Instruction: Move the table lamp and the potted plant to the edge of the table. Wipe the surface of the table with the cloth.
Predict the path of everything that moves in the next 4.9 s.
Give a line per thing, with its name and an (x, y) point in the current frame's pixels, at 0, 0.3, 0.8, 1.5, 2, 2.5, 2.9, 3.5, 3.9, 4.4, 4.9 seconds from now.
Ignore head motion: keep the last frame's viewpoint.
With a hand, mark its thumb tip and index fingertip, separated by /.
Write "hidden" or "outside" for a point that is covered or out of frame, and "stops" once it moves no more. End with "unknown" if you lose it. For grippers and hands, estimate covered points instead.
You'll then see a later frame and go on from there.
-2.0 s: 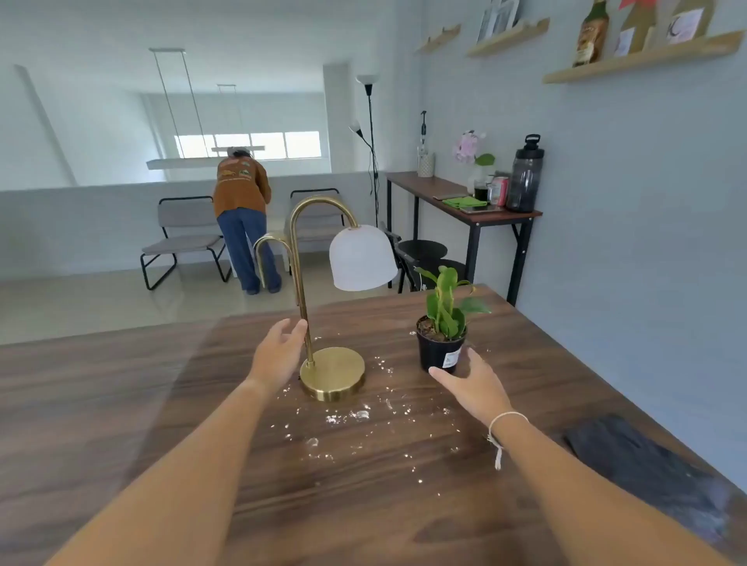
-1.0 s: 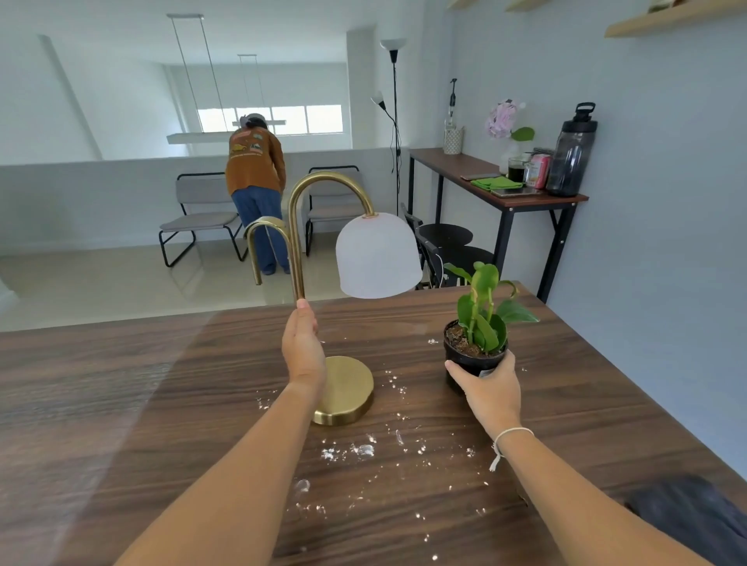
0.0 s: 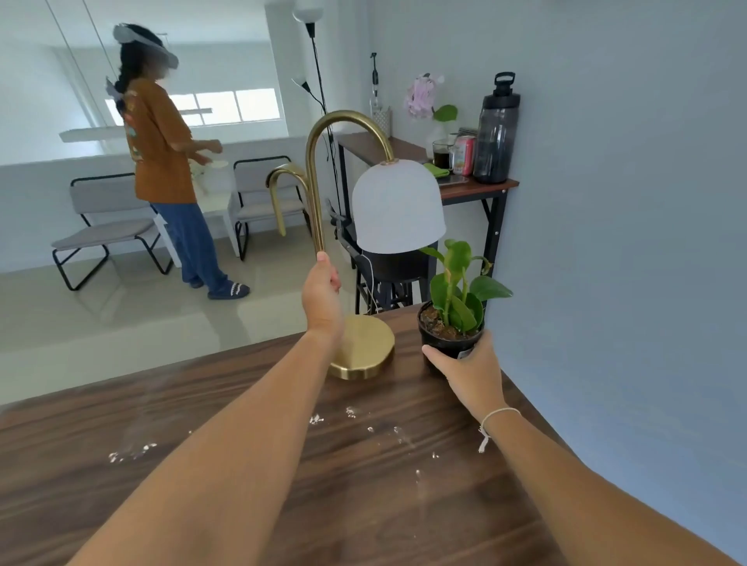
brass table lamp with white shade: (320, 245) (329, 258) (335, 265) stops
dark grey cloth: outside outside outside outside outside outside (446, 529) (295, 471) (269, 423) (254, 404) (244, 421)
left hand: (322, 255)/(332, 283) (331, 267)/(342, 291) (317, 279)/(328, 278) outside outside outside outside outside/(35, 518) outside/(32, 517) outside/(34, 517) outside/(13, 524)
right hand: (423, 348)/(459, 325) (424, 351)/(460, 328) (438, 364)/(491, 330) outside outside outside outside (170, 511)/(180, 463) (147, 444)/(160, 419) (131, 436)/(138, 416) (111, 469)/(112, 445)

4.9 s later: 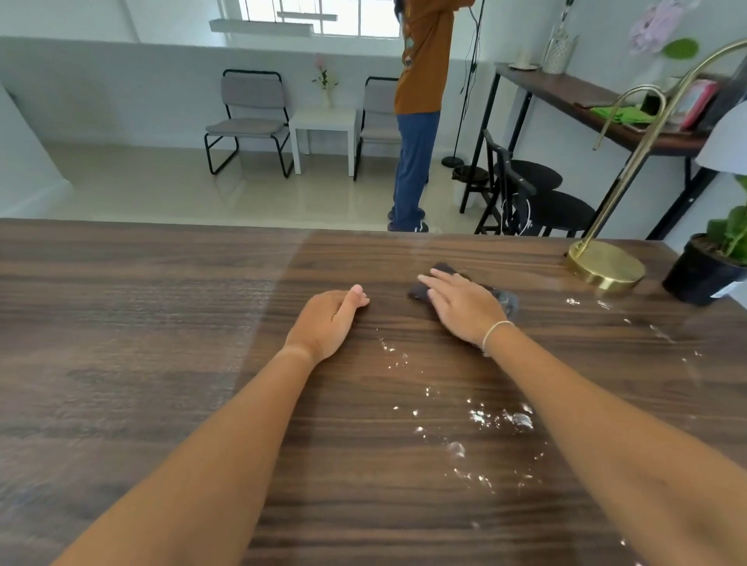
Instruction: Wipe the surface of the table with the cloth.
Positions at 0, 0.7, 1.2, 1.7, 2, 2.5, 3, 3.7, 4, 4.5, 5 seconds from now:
dark grey cloth: (465, 295) (445, 420) (478, 282) (450, 278) (547, 320) (599, 422) outside (645, 491) outside outside (620, 548)
left hand: (356, 287)/(370, 301) (360, 288)/(369, 309) (372, 282)/(378, 301) (371, 280)/(378, 295) (372, 280)/(378, 298) (385, 318)/(365, 351) (385, 424)/(375, 433) (373, 429)/(376, 419) (378, 434)/(380, 423) (394, 443)/(374, 412) (389, 444)/(370, 413)
right hand: (430, 287)/(416, 273) (422, 442)/(389, 417) (448, 279)/(435, 266) (422, 278)/(409, 265) (514, 310)/(498, 293) (548, 404)/(523, 376) outside/(506, 528) (569, 442)/(541, 408) outside outside/(512, 517) (544, 510)/(515, 461)

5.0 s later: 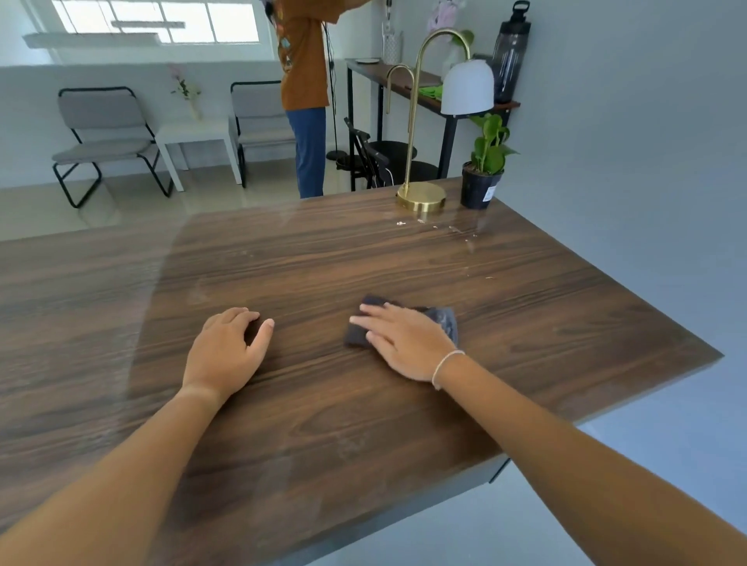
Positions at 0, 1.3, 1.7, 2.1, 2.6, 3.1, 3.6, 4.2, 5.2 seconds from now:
dark grey cloth: (402, 324) (415, 223) (421, 221) (393, 213) (381, 219) (322, 266) (352, 306) (467, 305) (470, 251)
left hand: (267, 324)/(255, 317) (358, 247)/(353, 253) (355, 246)/(354, 252) (353, 248)/(353, 252) (238, 256)/(243, 266) (223, 263)/(234, 297) (226, 264)/(211, 299) (301, 258)/(293, 287) (386, 269)/(384, 275)
right hand: (371, 330)/(355, 314) (389, 222)/(378, 218) (396, 219)/(384, 215) (370, 211)/(359, 209) (358, 221)/(347, 218) (306, 274)/(288, 269) (332, 316)/(316, 307) (442, 309)/(425, 297) (443, 249)/(427, 242)

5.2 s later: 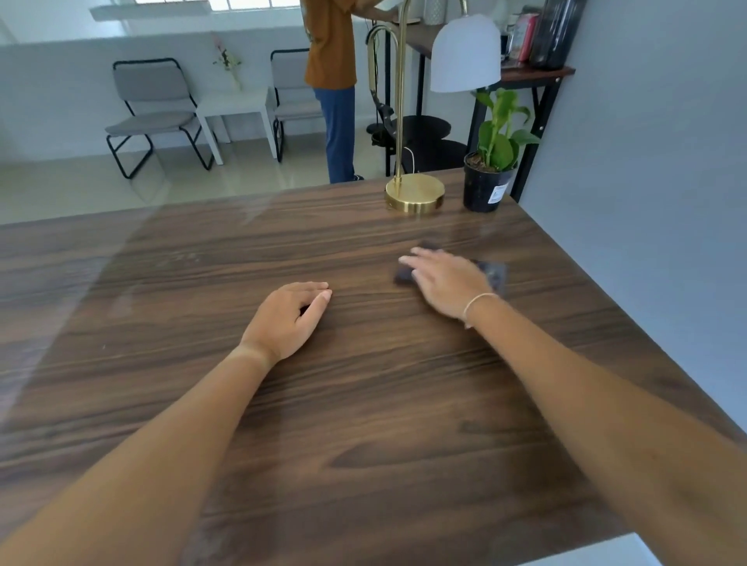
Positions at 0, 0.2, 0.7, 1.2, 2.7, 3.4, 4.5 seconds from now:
dark grey cloth: (451, 272) (429, 348) (368, 403) (539, 432) (335, 333) (307, 204) (299, 217)
left hand: (325, 295)/(333, 297) (315, 303)/(323, 312) (197, 408)/(206, 436) (137, 447)/(158, 475) (116, 328)/(151, 333) (162, 261)/(184, 272) (163, 263)/(183, 268)
right hand: (415, 268)/(400, 255) (396, 372)/(372, 354) (295, 435)/(288, 398) (469, 445)/(465, 403) (263, 340)/(259, 318) (268, 195)/(266, 189) (259, 210)/(253, 205)

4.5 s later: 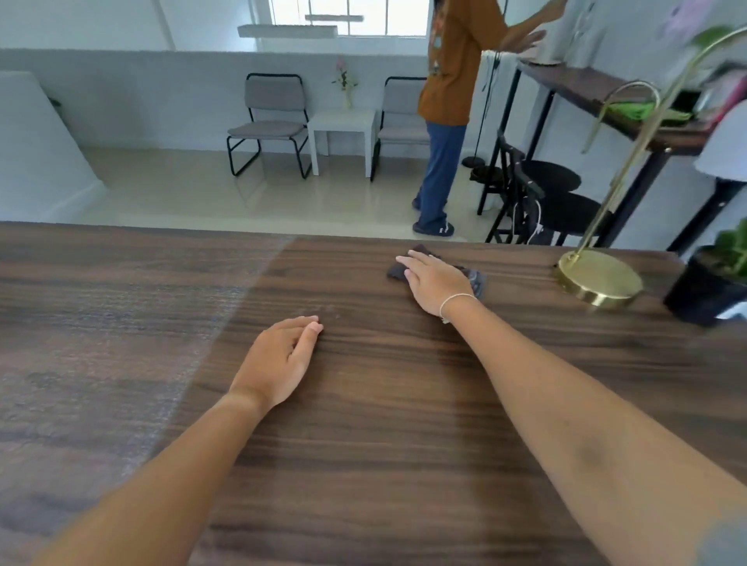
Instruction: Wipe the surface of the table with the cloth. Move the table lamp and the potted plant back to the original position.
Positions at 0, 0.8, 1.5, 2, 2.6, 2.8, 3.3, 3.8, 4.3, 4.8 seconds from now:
brass table lamp with white shade: (630, 168) (630, 168) (630, 168) (630, 168) (630, 168) (627, 167) (601, 170) (535, 220) (445, 286) (403, 285)
green plant in black pot: (720, 277) (720, 277) (720, 277) (720, 277) (720, 277) (743, 263) (740, 280) (737, 348) (697, 400) (659, 393)
dark grey cloth: (438, 273) outside outside outside stops
left hand: (313, 323)/(326, 326) outside (550, 519)/(539, 546) (608, 430)/(591, 456) (602, 235)/(576, 216) (613, 218)/(608, 215) (578, 215)/(585, 230) (508, 266)/(521, 282) (424, 338)/(456, 364) (393, 341)/(423, 364)
right hand: (408, 266)/(398, 255) outside outside outside (705, 300)/outside (688, 287)/outside (687, 305)/(734, 298) (681, 395)/(720, 365) (645, 461)/(679, 408) (610, 451)/(653, 403)

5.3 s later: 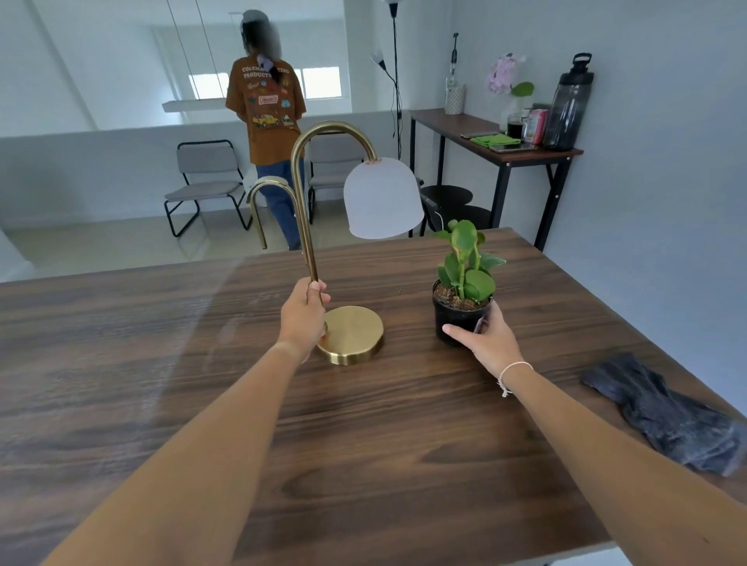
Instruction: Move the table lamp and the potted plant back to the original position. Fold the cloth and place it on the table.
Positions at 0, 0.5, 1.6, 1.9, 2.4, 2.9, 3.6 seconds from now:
dark grey cloth: (668, 413) (668, 413) (667, 416) (619, 402) (398, 438) (271, 462) (254, 461)
left hand: (312, 283)/(328, 287) (312, 291)/(314, 283) (618, 375)/(604, 387) (568, 359)/(568, 357) (371, 365)/(367, 365) (273, 401)/(269, 386) (343, 419)/(317, 386)
right hand: (443, 327)/(470, 297) (513, 340)/(556, 306) (699, 378)/(684, 356) (665, 379)/(657, 355) (541, 394)/(534, 363) stops

